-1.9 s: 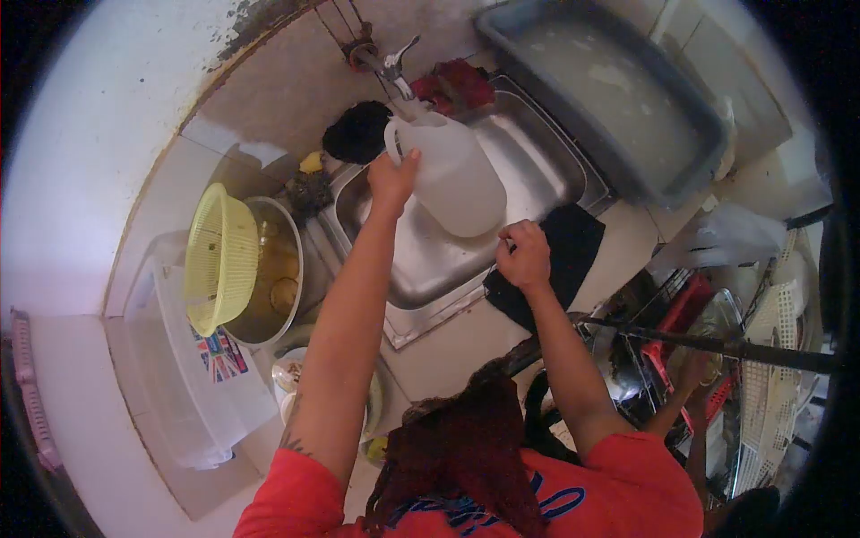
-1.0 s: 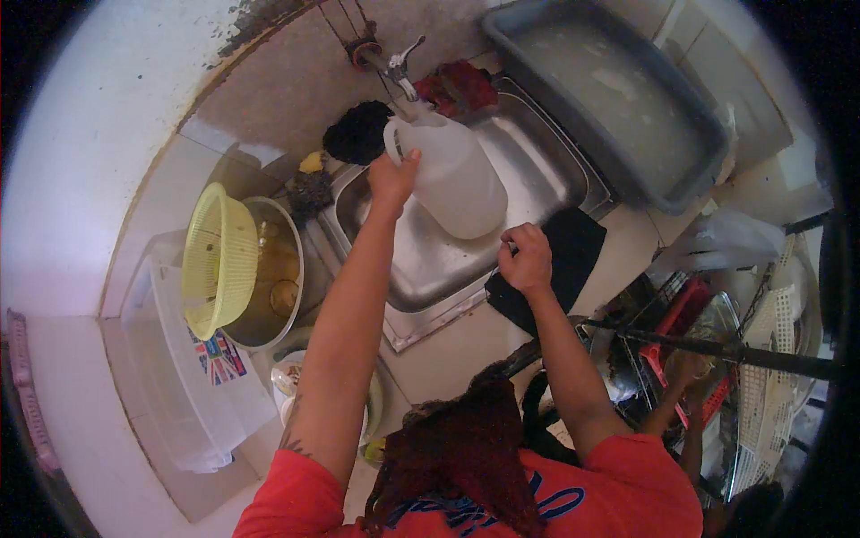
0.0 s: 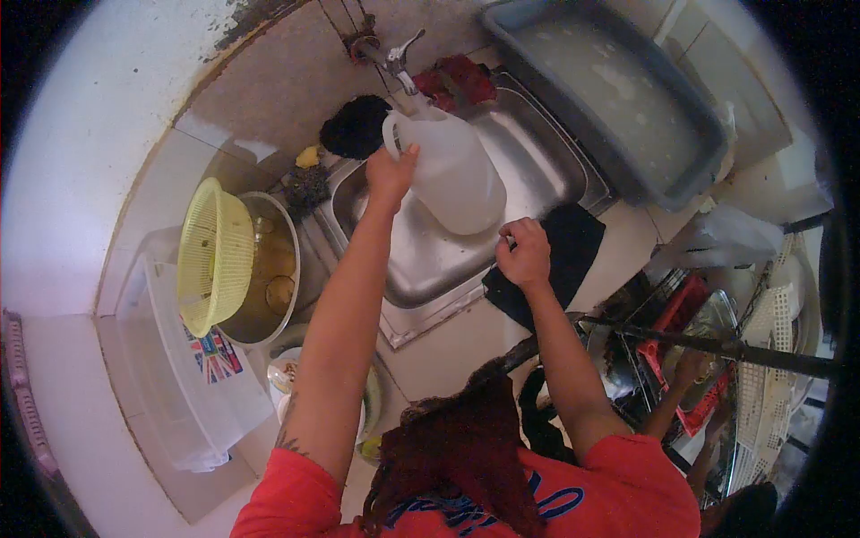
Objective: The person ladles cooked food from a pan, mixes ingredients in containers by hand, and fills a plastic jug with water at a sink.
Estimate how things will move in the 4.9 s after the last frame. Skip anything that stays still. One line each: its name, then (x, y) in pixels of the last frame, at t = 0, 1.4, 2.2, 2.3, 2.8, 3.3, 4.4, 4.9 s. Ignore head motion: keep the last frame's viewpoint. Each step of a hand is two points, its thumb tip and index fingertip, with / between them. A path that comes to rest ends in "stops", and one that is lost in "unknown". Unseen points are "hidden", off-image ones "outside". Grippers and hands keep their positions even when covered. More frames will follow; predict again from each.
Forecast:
translucent white plastic jug: (451, 171) (454, 173) (454, 175) (455, 173) (457, 173) (456, 175) (458, 170) (439, 157)
left hand: (415, 149)/(407, 151) (419, 151)/(413, 153) (418, 153)/(411, 153) (419, 153)/(413, 153) (419, 153)/(415, 153) (421, 154)/(414, 154) (416, 122)/(414, 129) (424, 113)/(422, 114)

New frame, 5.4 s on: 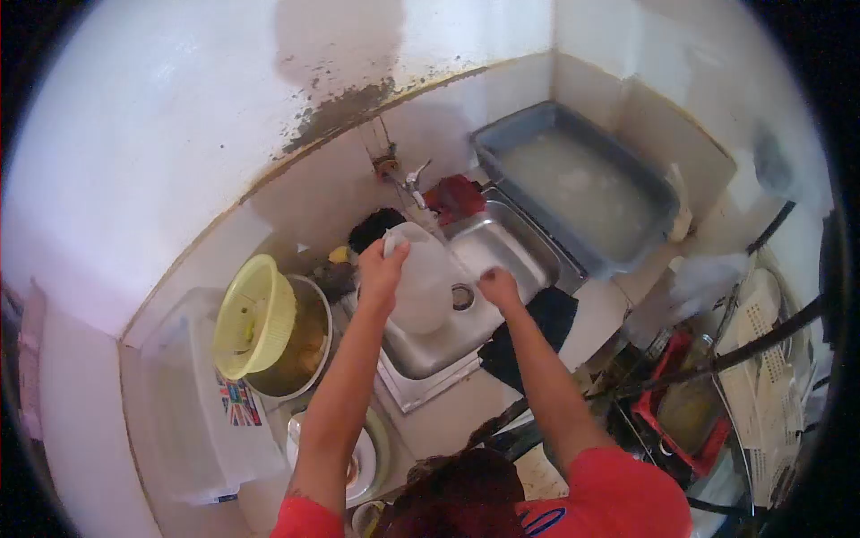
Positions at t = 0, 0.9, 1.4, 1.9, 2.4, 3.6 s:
translucent white plastic jug: (419, 280) (435, 268) (437, 267) (294, 484) hidden hidden
left hand: (407, 244)/(405, 246) (432, 223)/(425, 230) (429, 232)/(425, 233) (249, 458)/(235, 436) unknown
right hand: (479, 282)/(482, 282) (524, 335)/(527, 335) (458, 201)/(462, 182) (344, 285)/(342, 263) outside outside

